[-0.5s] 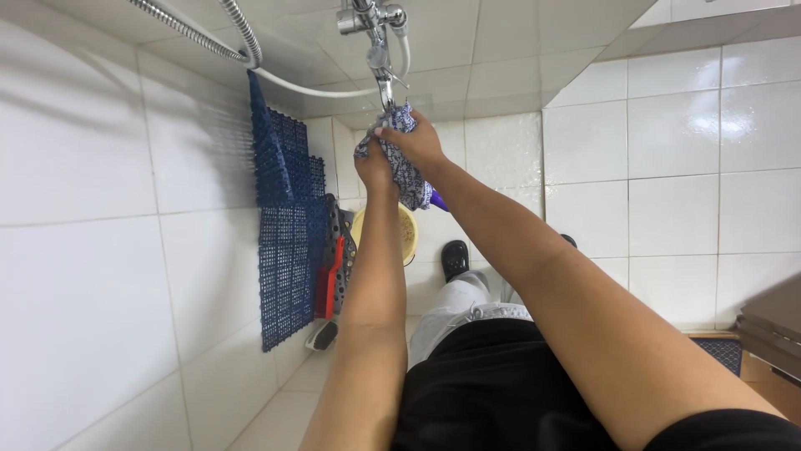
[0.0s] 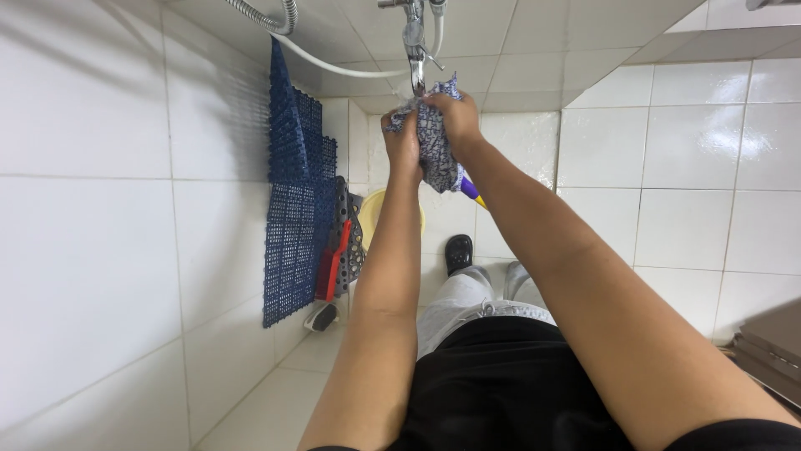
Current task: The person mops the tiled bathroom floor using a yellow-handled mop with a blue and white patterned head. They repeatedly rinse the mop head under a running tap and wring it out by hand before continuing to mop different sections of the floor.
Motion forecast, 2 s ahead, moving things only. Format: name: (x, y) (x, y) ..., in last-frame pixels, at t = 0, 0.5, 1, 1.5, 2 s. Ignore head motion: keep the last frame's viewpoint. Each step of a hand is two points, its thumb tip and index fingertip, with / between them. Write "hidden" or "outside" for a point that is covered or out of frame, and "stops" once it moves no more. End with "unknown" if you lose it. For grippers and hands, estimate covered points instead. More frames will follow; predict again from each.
yellow-handled mop with blue and white head: (433, 142) (418, 139) (400, 132) (427, 113) (442, 102)
left hand: (409, 107)/(404, 104) (393, 116)/(384, 114) (364, 122)/(363, 122) (413, 119)/(401, 105) (396, 99)/(411, 95)
right hand: (428, 95)/(428, 97) (414, 103)/(439, 74) (399, 117)/(415, 94) (441, 82)/(449, 77) (448, 94)/(473, 67)

